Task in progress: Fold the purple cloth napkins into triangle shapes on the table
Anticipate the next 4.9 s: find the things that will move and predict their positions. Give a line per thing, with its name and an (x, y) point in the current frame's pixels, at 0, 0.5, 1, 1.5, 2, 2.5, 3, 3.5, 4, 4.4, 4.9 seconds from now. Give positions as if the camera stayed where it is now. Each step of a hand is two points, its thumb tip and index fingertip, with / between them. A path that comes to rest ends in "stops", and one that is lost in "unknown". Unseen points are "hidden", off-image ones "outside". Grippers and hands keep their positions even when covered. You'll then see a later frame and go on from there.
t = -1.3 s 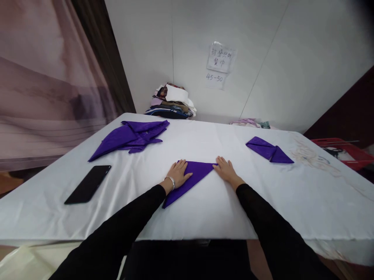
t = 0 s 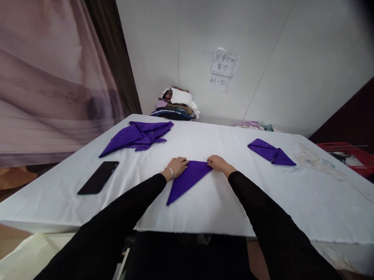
left hand: (187, 166)/(190, 163) (196, 169)/(200, 163) (199, 169)/(201, 163) (164, 187)/(162, 180) (161, 185)/(161, 186) (168, 180)/(168, 178) (193, 183)/(186, 170) (177, 172)/(172, 163) (185, 177)/(181, 167) stops
right hand: (208, 164)/(207, 163) (215, 176)/(213, 172) (194, 173)/(196, 161) stops

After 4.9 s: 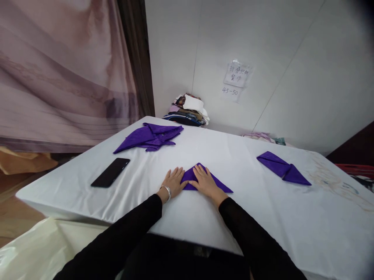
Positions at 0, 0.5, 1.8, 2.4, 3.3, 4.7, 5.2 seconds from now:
left hand: (188, 181)/(186, 171) (195, 180)/(194, 169) (200, 184)/(196, 171) (200, 183)/(196, 171) (173, 176)/(172, 168) (201, 182)/(200, 171) (200, 180)/(197, 169)
right hand: (190, 181)/(193, 168) (194, 179)/(195, 168) (197, 178)/(198, 168) (229, 181)/(230, 173) unknown

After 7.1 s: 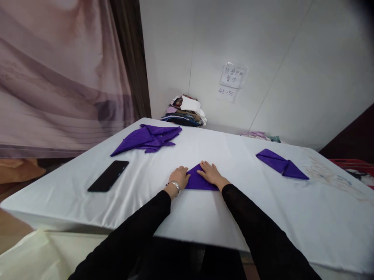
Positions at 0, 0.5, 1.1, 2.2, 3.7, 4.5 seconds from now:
purple triangular cloth napkin: (198, 180) (199, 185) (201, 187) (206, 190) (205, 187) (206, 186)
left hand: (190, 174)/(189, 171) (187, 187)/(185, 177) (190, 197)/(187, 187) (200, 183)/(200, 183) (194, 178)/(194, 175) (207, 183)/(207, 176)
right hand: (197, 171)/(199, 163) (192, 217)/(190, 193) (195, 215)/(189, 201) (216, 178)/(217, 177) (219, 174)/(217, 170) (220, 173)/(217, 174)

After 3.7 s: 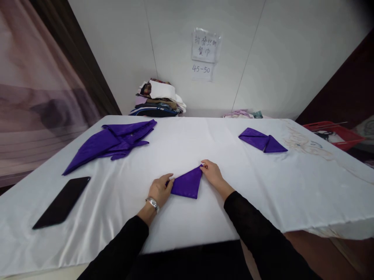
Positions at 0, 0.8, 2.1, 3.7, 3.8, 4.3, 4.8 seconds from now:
left hand: (173, 179)/(173, 175) (187, 183)/(187, 174) (159, 193)/(159, 188) (154, 188)/(162, 185) (156, 190)/(162, 187) (181, 186)/(182, 174) (190, 191)/(183, 175)
right hand: (201, 167)/(199, 163) (202, 166)/(200, 168) (185, 177)/(184, 168) (182, 176)/(182, 166) (182, 176)/(183, 167) (184, 177)/(184, 168) (189, 168)/(189, 161)

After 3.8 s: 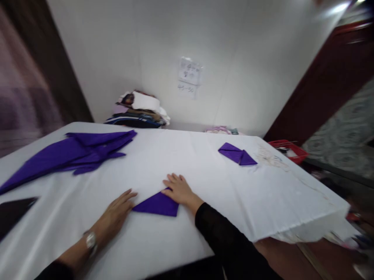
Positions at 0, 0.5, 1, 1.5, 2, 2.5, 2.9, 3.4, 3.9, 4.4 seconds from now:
purple triangular cloth napkin: (162, 205) (166, 205) (166, 204) (168, 201) (169, 200) (168, 203) (168, 201) (168, 197) (164, 187) (164, 190)
left hand: (129, 210)/(136, 206) (159, 202)/(161, 190) (169, 208)/(163, 191) (175, 202)/(168, 186) (178, 205)/(172, 188) (178, 205)/(172, 188) (169, 222)/(171, 197) (158, 209)/(169, 195) (157, 185)/(156, 180) (171, 194)/(171, 182)
right hand: (162, 192)/(163, 182) (164, 193)/(164, 183) (169, 183)/(170, 175) (174, 178)/(176, 170) (174, 170)/(177, 163) (166, 181)/(166, 173) (171, 174)/(171, 168) (185, 193)/(176, 182) (177, 188)/(177, 182) (184, 189)/(181, 188)

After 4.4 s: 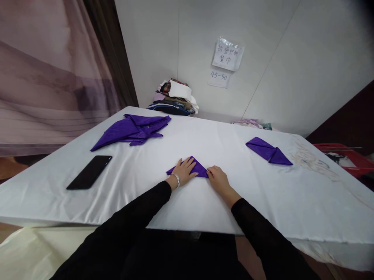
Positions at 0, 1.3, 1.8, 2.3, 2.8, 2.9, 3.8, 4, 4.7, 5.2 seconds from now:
left hand: (198, 173)/(197, 163) (168, 178)/(167, 169) (169, 172)/(169, 172) (166, 173)/(169, 172) (165, 173)/(167, 173) (165, 172)/(167, 174) (172, 173)/(173, 171) (171, 172)/(173, 172) (172, 173)/(175, 171) (169, 172)/(170, 175)
right hand: (209, 172)/(206, 171) (195, 177)/(196, 164) stops

